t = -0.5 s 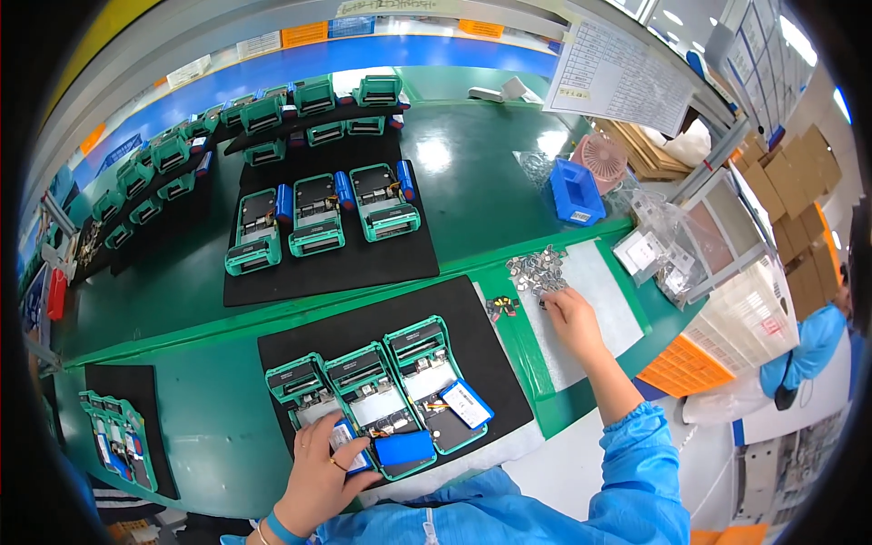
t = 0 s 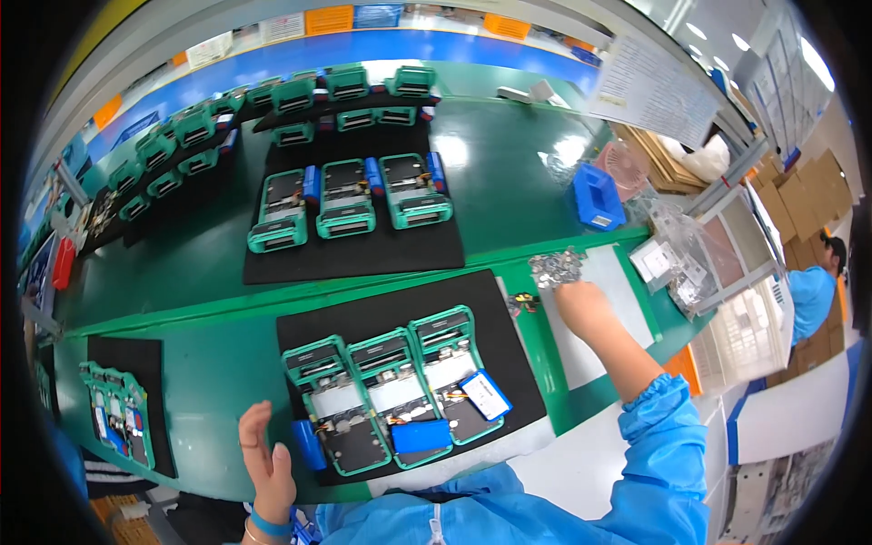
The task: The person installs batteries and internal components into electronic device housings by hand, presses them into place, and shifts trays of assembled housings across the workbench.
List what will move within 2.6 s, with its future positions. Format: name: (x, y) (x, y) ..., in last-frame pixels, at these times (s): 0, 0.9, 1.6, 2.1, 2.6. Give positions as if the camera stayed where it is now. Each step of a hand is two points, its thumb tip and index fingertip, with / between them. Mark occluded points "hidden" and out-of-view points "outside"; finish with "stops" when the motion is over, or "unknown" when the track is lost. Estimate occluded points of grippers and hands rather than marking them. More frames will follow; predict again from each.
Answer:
green device housing: (335, 406) (314, 414) (333, 410) (329, 398) (312, 395)
small metal clip: (506, 327) (347, 391) (345, 385) hidden hidden
left hand: (282, 443)/(265, 409) (326, 362)/(319, 350) (327, 364)/(319, 351) (302, 368)/(294, 336) (439, 463)/(447, 424)
right hand: (565, 301)/(567, 304) (372, 407)/(355, 398) (368, 398)/(363, 394) (396, 380)/(391, 374) (562, 311)/(566, 310)

